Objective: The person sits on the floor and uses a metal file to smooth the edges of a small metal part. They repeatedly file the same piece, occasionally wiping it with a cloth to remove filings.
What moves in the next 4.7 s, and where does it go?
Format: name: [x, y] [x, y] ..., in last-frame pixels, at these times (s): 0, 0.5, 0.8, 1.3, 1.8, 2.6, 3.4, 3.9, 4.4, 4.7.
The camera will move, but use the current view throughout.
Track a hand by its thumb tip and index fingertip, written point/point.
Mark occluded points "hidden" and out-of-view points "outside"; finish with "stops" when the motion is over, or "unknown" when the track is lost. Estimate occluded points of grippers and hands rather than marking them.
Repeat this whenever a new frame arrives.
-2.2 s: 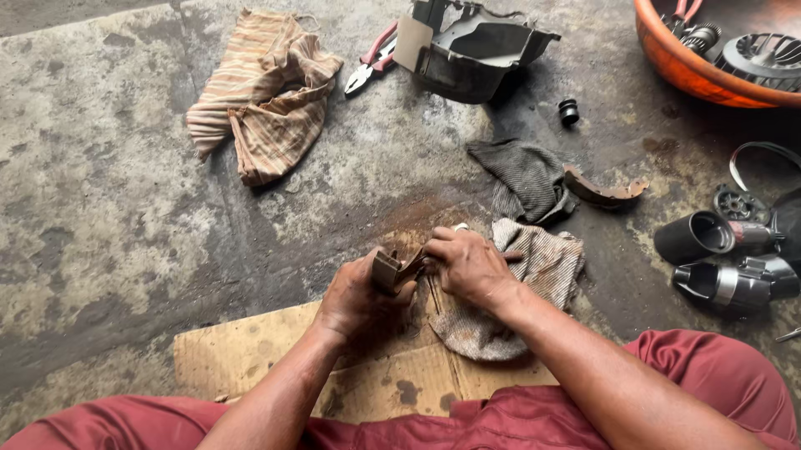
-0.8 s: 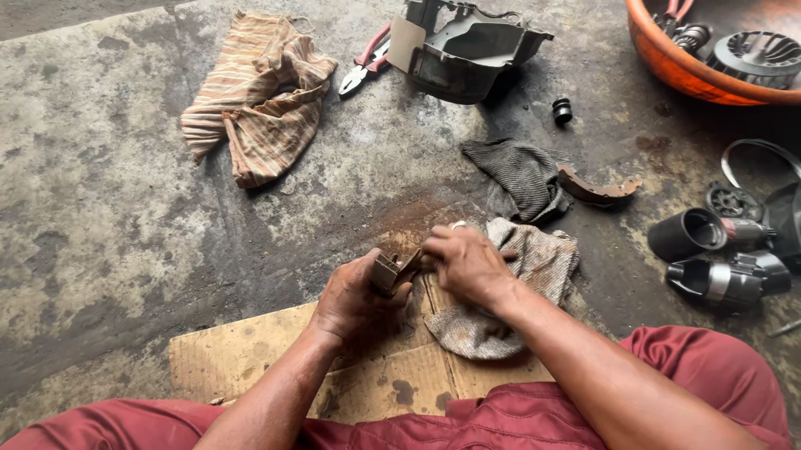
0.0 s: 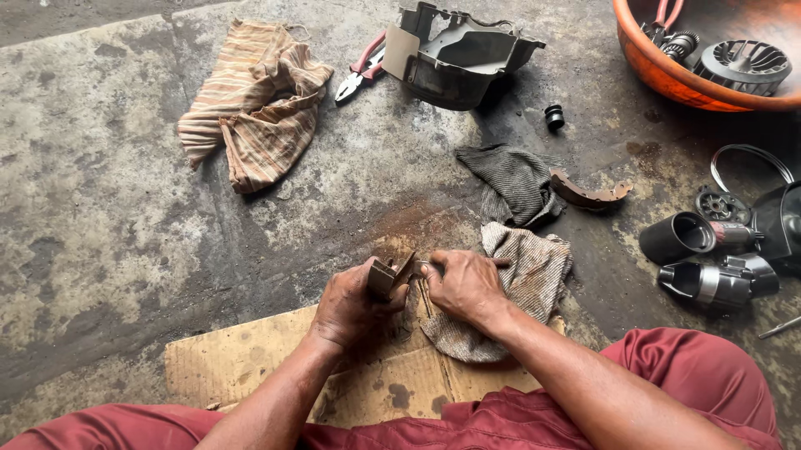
left hand: [405, 290]/[383, 280] [387, 291]/[387, 281] [401, 289]/[383, 280] stops

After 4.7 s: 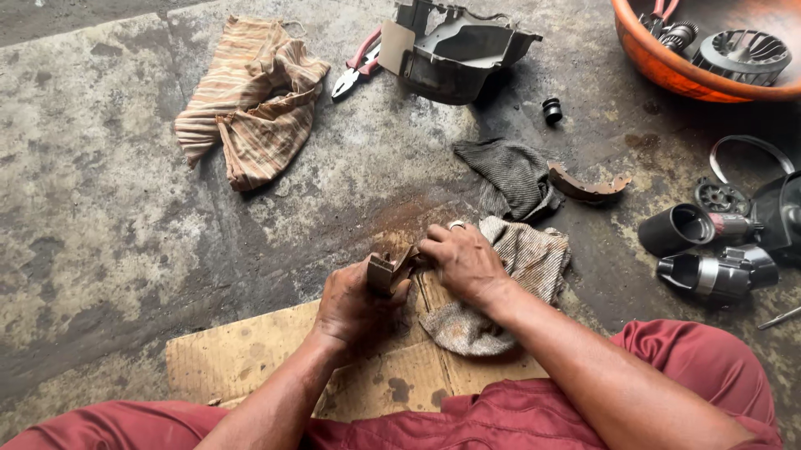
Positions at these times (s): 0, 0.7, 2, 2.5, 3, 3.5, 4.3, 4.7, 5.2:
small flat metal file: hidden hidden [404, 278] [405, 281] [406, 283] [407, 286] [414, 263] [415, 262] [406, 278]
left hand: [404, 285]/[385, 280] [404, 286]/[385, 278] [415, 297]/[400, 284] [412, 299]/[403, 281] [412, 302]/[403, 286] [415, 301]/[389, 281] [411, 293]/[398, 280] [412, 296]/[391, 285] [412, 294]/[392, 278]
right hand: [431, 262]/[421, 258] [442, 264]/[425, 272] [422, 274]/[418, 279] [431, 275]/[400, 275] [418, 281]/[409, 275] [427, 279]/[425, 283] [427, 270]/[432, 277] [425, 270]/[429, 282] [420, 274]/[417, 285]

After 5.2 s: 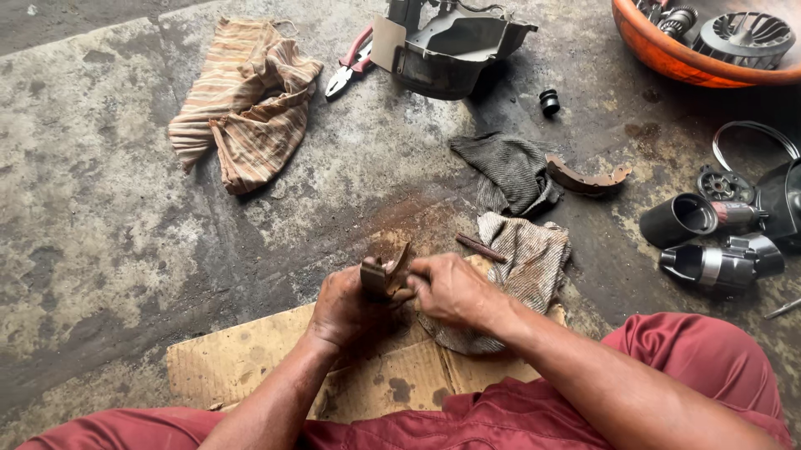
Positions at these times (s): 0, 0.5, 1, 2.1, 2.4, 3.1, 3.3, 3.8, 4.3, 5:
rusty curved brake shoe: [382, 276] [383, 281] [381, 284] [382, 280] [384, 281] [384, 285] [387, 287] [386, 278] [380, 278] [333, 244]
small flat metal file: [403, 276] [402, 282] [400, 285] [401, 281] [409, 277] [408, 286] [404, 290] [423, 262] [525, 303] [574, 374]
left hand: [409, 293]/[389, 276] [409, 292]/[377, 278] [407, 294]/[379, 279] [401, 281]/[380, 278] [406, 298]/[382, 281] [401, 297]/[383, 282] [403, 294]/[380, 282] [407, 304]/[392, 280] [351, 277]/[370, 257] [361, 270]/[338, 239]
right hand: [416, 272]/[414, 283] [416, 275]/[412, 282] [413, 274]/[414, 276] [411, 273]/[411, 269] [411, 268]/[409, 273] [409, 273]/[411, 274] [417, 281]/[417, 290] [421, 266]/[419, 267] [448, 281]/[457, 279] [447, 299]/[446, 292]

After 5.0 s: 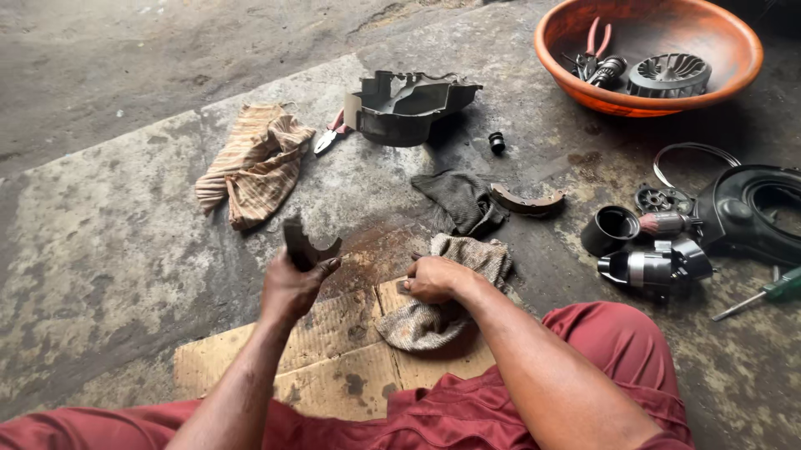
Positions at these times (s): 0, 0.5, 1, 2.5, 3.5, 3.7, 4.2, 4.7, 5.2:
rusty curved brake shoe: [307, 247] [350, 273] [349, 265] [358, 273] [346, 262] [350, 261] [339, 253] [342, 244] [341, 229]
small flat metal file: [403, 286] [366, 237] [362, 210] [350, 242] [419, 206] stops
dirty off-white woven cloth: [444, 302] [444, 302] [444, 302] [444, 302] [437, 286] [453, 278] [340, 284] [371, 223] [378, 218]
short rusty metal rod: [417, 257] [417, 257] [417, 257] [417, 257] [417, 257] [431, 237] [402, 214] stops
left hand: [327, 266]/[312, 245] [370, 296]/[351, 262] [363, 284]/[351, 247] [373, 288]/[365, 264] [364, 284]/[347, 238] [359, 280]/[350, 250] [329, 248]/[338, 260] [315, 232]/[335, 246] [328, 215]/[335, 231]
right hand: [402, 291]/[406, 288] [378, 252]/[371, 251] [408, 234]/[405, 242] [393, 263]/[398, 274] [429, 270]/[451, 240] [467, 246]/[475, 224] [358, 289]/[349, 254] [385, 225]/[373, 213] [398, 218]/[382, 205]

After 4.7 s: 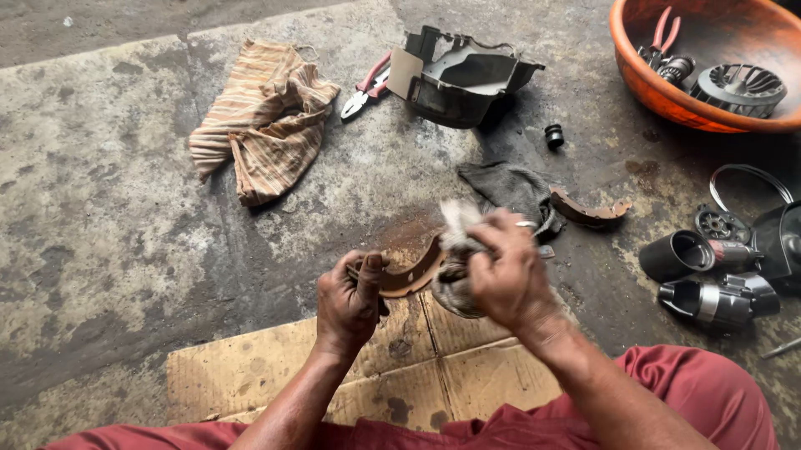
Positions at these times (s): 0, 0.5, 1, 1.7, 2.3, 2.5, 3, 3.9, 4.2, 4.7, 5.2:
rusty curved brake shoe: [404, 275] [419, 265] [435, 259] [401, 245] [413, 252] [440, 262] [419, 278] [388, 271] [416, 270] [417, 287] [406, 280]
dirty off-white woven cloth: [459, 260] [477, 255] [491, 222] [443, 270] [453, 257] [476, 225] [439, 232] [457, 393] stops
left hand: [376, 261]/[387, 271] [411, 248]/[403, 261] [419, 246]/[412, 256] [427, 235]/[415, 237] [443, 249]/[421, 254] [432, 252]/[421, 261] [403, 255]/[402, 264] [383, 239]/[367, 267] [426, 245]/[407, 267] [436, 311]/[413, 294] [433, 303]/[407, 289]
right hand: [469, 260]/[450, 239] [488, 253]/[467, 233] [511, 225]/[492, 212] [451, 277]/[430, 247] [426, 278]/[430, 261] [487, 200]/[492, 208] [460, 230]/[454, 237] [469, 337]/[480, 321] [435, 306]/[424, 259] [496, 253]/[491, 249] [558, 263]/[560, 255]

